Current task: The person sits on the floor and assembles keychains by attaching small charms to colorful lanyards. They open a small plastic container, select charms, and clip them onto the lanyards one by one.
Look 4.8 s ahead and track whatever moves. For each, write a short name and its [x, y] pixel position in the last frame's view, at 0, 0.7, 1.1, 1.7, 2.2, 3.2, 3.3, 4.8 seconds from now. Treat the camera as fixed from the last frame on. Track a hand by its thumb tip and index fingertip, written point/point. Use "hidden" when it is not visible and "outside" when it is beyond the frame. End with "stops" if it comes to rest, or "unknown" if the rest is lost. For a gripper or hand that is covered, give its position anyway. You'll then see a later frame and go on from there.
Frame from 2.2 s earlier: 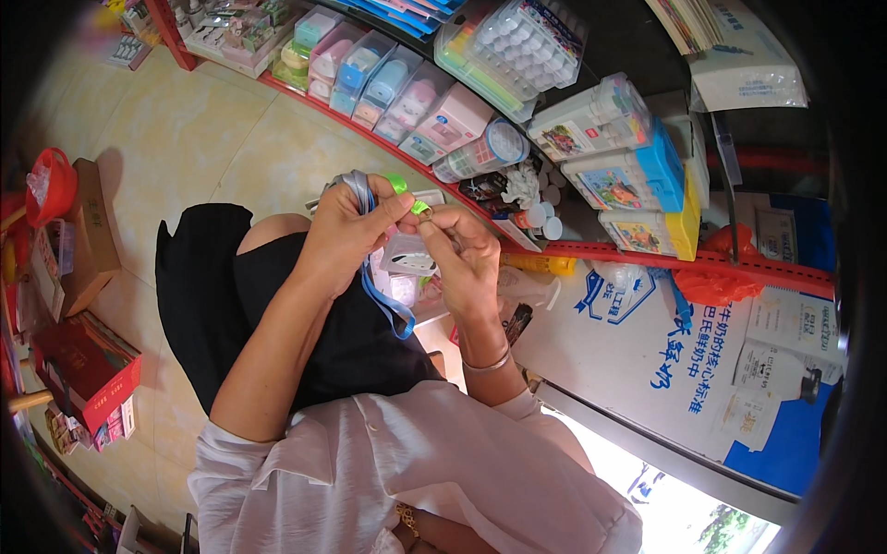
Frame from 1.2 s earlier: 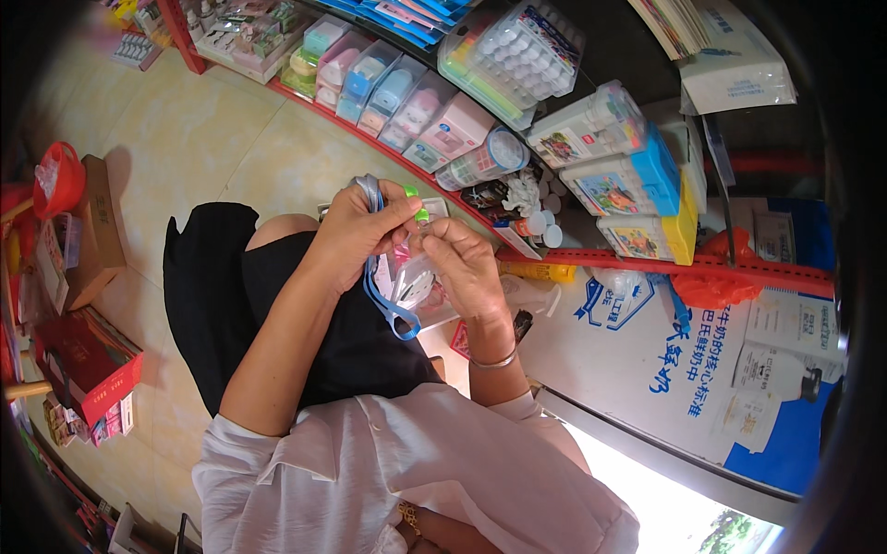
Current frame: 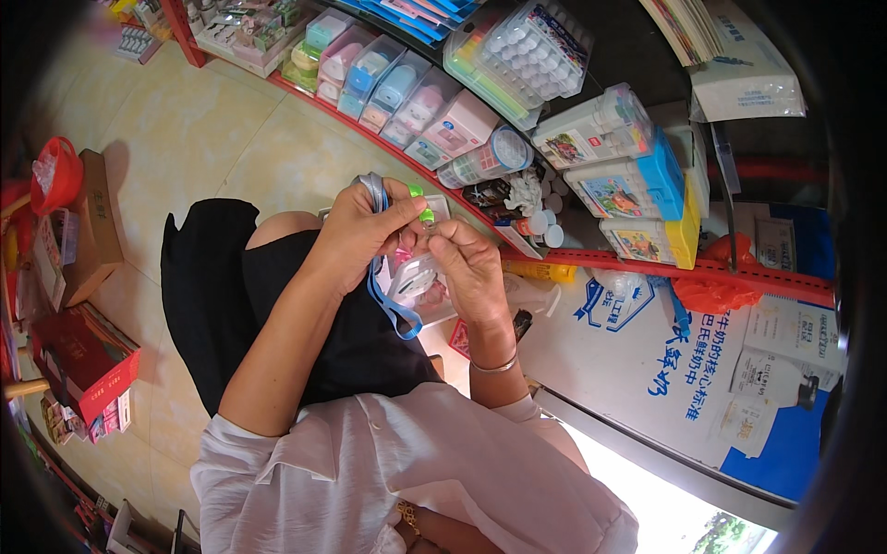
clear card holder with cartoon dog: [414, 280] [416, 278] [415, 273] [411, 270] [410, 265] [415, 260] [415, 260] [425, 269]
left hand: [423, 199]/[411, 212] [424, 200]/[413, 207] [424, 201]/[413, 206] [414, 190]/[405, 201] [409, 188]/[403, 198] [419, 195]/[411, 205] [418, 194]/[411, 205] [423, 200]/[416, 211]
right hand: [429, 241]/[426, 247] [429, 241]/[427, 244] [430, 235]/[426, 237] [425, 236]/[427, 230] [428, 243]/[441, 232] [429, 245]/[449, 235] [429, 245]/[450, 234] [431, 233]/[433, 237]

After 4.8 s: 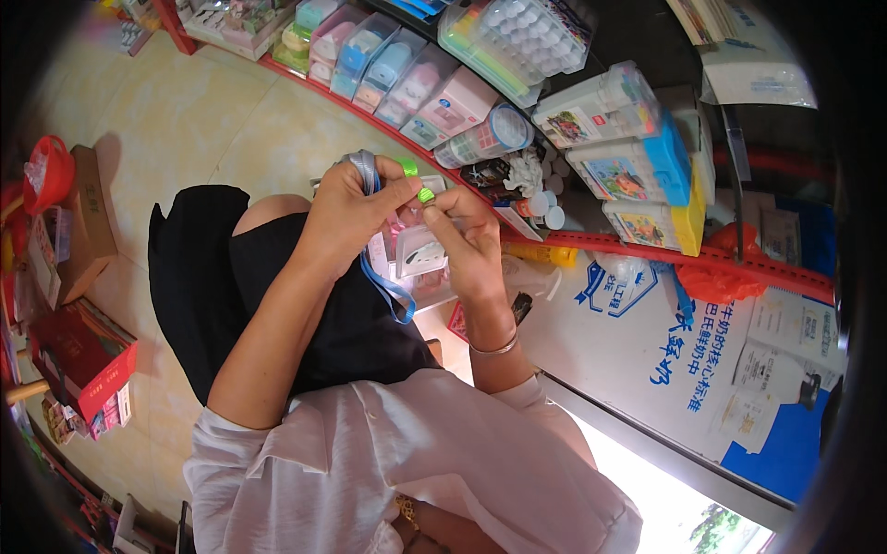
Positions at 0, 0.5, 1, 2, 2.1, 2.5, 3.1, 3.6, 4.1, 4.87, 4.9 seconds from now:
clear card holder with cartoon dog: [420, 252] [410, 259] [422, 232] [403, 263] [402, 263] [403, 264] [405, 269] [401, 273] [398, 278] [396, 270] [395, 270]
blue lanyard: [366, 260] [366, 252] [366, 262] [361, 186] [362, 185] [364, 184] [362, 186] [359, 185] stops
green lanyard with metal clip: [424, 194] [418, 182] [443, 170] [440, 172] [442, 173] [453, 166] [463, 171] [462, 173] [475, 193] [444, 175] [444, 175]
left hand: [417, 179]/[410, 191] [409, 165]/[405, 182] [423, 211]/[418, 201] [418, 213]/[421, 204] [418, 214]/[422, 206] [422, 215]/[422, 207] [420, 227]/[420, 218] [423, 232]/[419, 216] [425, 240]/[419, 226] [425, 221]/[416, 207] [425, 220]/[415, 206]
right hand: [426, 214]/[429, 218] [422, 233]/[420, 206] [451, 208]/[452, 179] [472, 189]/[468, 161] [471, 192]/[469, 160] [472, 198]/[477, 171] [477, 199]/[481, 172] [463, 214]/[474, 180] [445, 238]/[456, 209] [433, 228]/[445, 189] [431, 226]/[445, 188]

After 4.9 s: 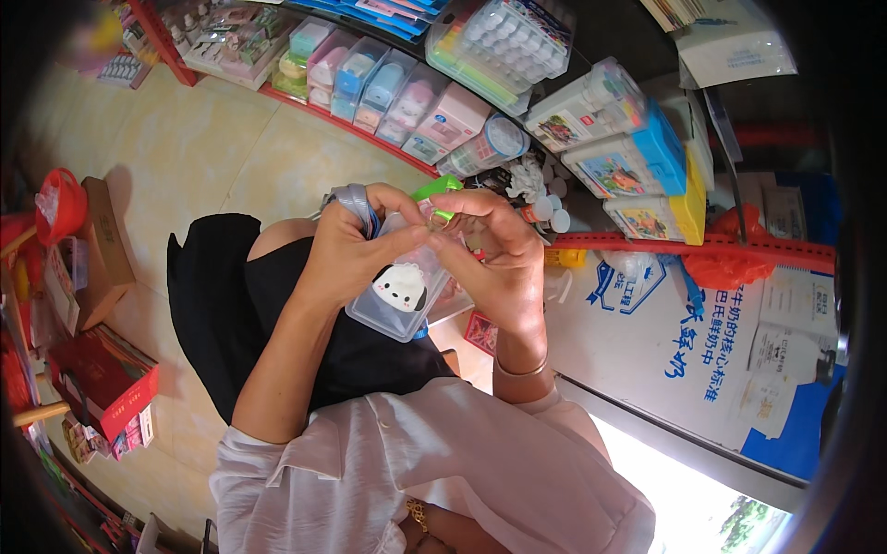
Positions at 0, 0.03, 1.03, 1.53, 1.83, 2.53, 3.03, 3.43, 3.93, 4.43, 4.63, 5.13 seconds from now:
clear card holder with cartoon dog: [401, 283] [400, 283] [411, 278] [408, 276] [412, 277] [406, 267] [405, 268] [412, 272] [410, 270] [422, 254] stops
blue lanyard: [356, 205] [356, 205] [377, 201] [372, 203] [373, 207] [365, 200] [367, 200] [377, 203] stops
green lanyard with metal clip: [439, 190] [439, 190] [434, 190] [436, 191] [431, 188] [427, 180] [427, 186] [434, 189] [430, 192] [434, 171] [436, 175] [431, 182]
left hand: [425, 234]/[415, 222] [425, 234]/[415, 222] [432, 216]/[428, 219] [427, 220]/[426, 219] [427, 224]/[426, 220] [418, 215]/[418, 213] [420, 218]/[416, 214] [427, 224]/[421, 219] [424, 224]/[421, 222] [430, 221]/[423, 215] [434, 220]/[422, 224] [416, 206]/[420, 218]
right hand: [433, 240]/[441, 203] [431, 239]/[441, 202] [441, 213]/[459, 186] [429, 226]/[436, 202] [430, 216]/[436, 201] [421, 205]/[427, 196] [425, 215]/[433, 198] [430, 220]/[439, 203] [423, 218]/[436, 206] [450, 188]/[448, 177] [473, 180]/[455, 181] [460, 181]/[452, 173]

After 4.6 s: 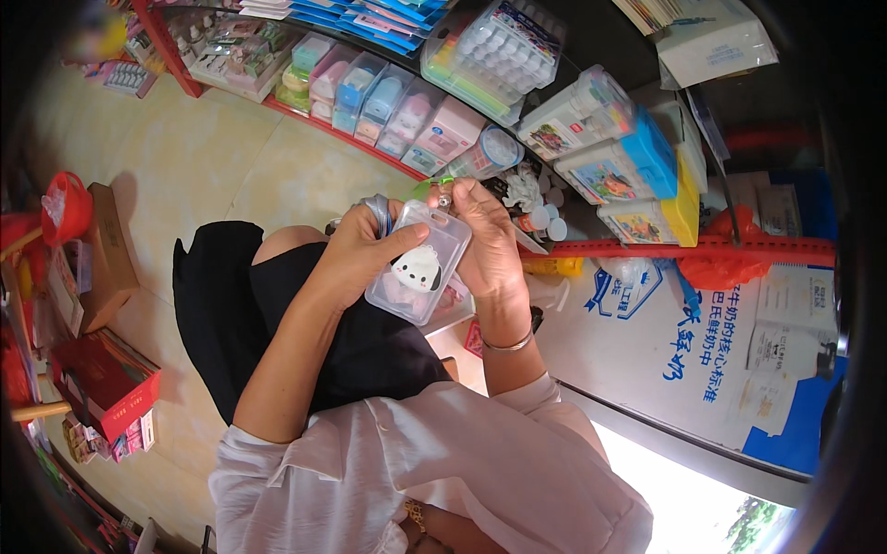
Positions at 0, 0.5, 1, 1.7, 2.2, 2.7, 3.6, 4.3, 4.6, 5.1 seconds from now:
clear card holder with cartoon dog: [417, 263] [412, 260] [376, 210] [336, 213] [331, 212] [331, 219] [364, 218] [385, 251] [402, 305] [410, 322]
blue lanyard: [377, 211] [373, 209] [373, 291] [366, 297] [376, 295] [389, 282] [398, 296] [393, 322] [385, 230] [390, 245]
green lanyard with metal clip: [431, 184] [433, 194] [446, 210] [528, 249] [427, 255] stops
pink lanyard with metal clip: hidden hidden hidden hidden hidden [414, 237] [438, 235] [457, 242] stops
left hand: [429, 227]/[418, 231] [411, 213]/[415, 225] [348, 181]/[355, 183] [311, 169]/[324, 168] [305, 162]/[325, 157] [304, 168]/[329, 166] [346, 178]/[368, 169] [389, 216]/[396, 191] [421, 273]/[440, 229] [425, 292]/[441, 271]
right hand: [465, 188]/[448, 189] [453, 190]/[446, 182] [485, 216]/[467, 203] [536, 261]/[521, 259] [430, 295]/[425, 290] [398, 258]/[403, 237] [449, 247]/[455, 232] [482, 253]/[480, 239] [469, 262]/[467, 244] [467, 252]/[472, 238]

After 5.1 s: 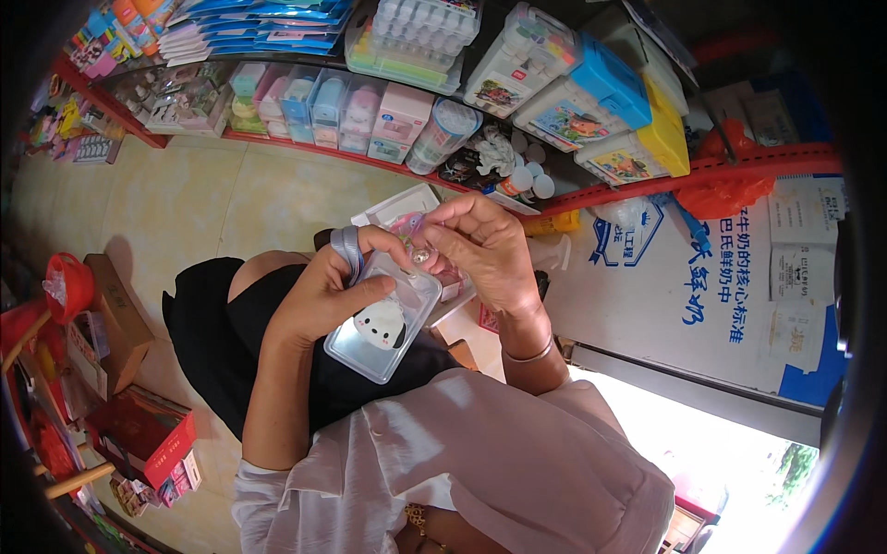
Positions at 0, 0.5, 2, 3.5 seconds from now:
clear card holder with cartoon dog: [383, 320] [382, 312] [375, 285] [380, 285]
blue lanyard: [345, 248] [338, 241] [324, 237] [327, 235]
pink lanyard with metal clip: [413, 227] [415, 215] [390, 227] [399, 218]
left hand: [392, 286]/[403, 261] [392, 270]/[391, 258] [388, 254]/[376, 246] [388, 249]/[382, 244]
right hand: [429, 235]/[431, 219] [427, 250]/[428, 213] [392, 251]/[406, 219] [413, 225]/[407, 205]

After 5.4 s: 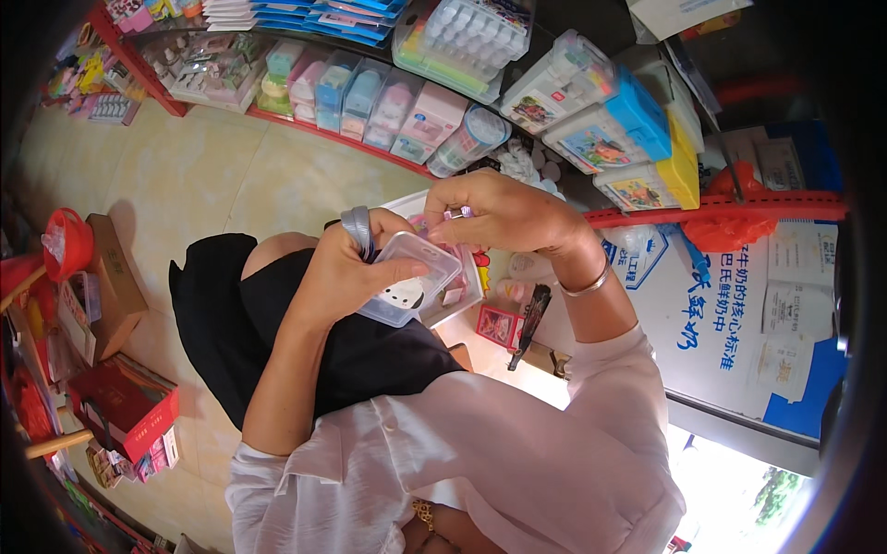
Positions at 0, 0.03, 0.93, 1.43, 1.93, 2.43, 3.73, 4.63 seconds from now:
clear card holder with cartoon dog: [406, 281] [406, 281] [406, 281] [402, 280] [396, 268] [389, 264] [401, 279] [403, 272]
blue lanyard: [359, 229] [359, 229] [361, 226] [363, 220] [357, 220] [338, 213] [333, 219] [327, 218]
pink lanyard with metal clip: [455, 213] [454, 213] [442, 226] [438, 220] [429, 208] [402, 187] [390, 221] [383, 217]
left hand: [424, 268]/[411, 248] [424, 268]/[411, 248] [424, 267]/[412, 245] [424, 258]/[411, 232] [412, 234]/[414, 223] [395, 214]/[399, 217] [391, 224]/[392, 222] [382, 218]/[381, 216]
right hand: [437, 236]/[440, 229] [435, 238]/[439, 231] [436, 249]/[434, 248] [436, 238]/[422, 230] [438, 216]/[422, 199] [400, 227]/[410, 189] [409, 244]/[412, 227] [406, 235]/[407, 222]

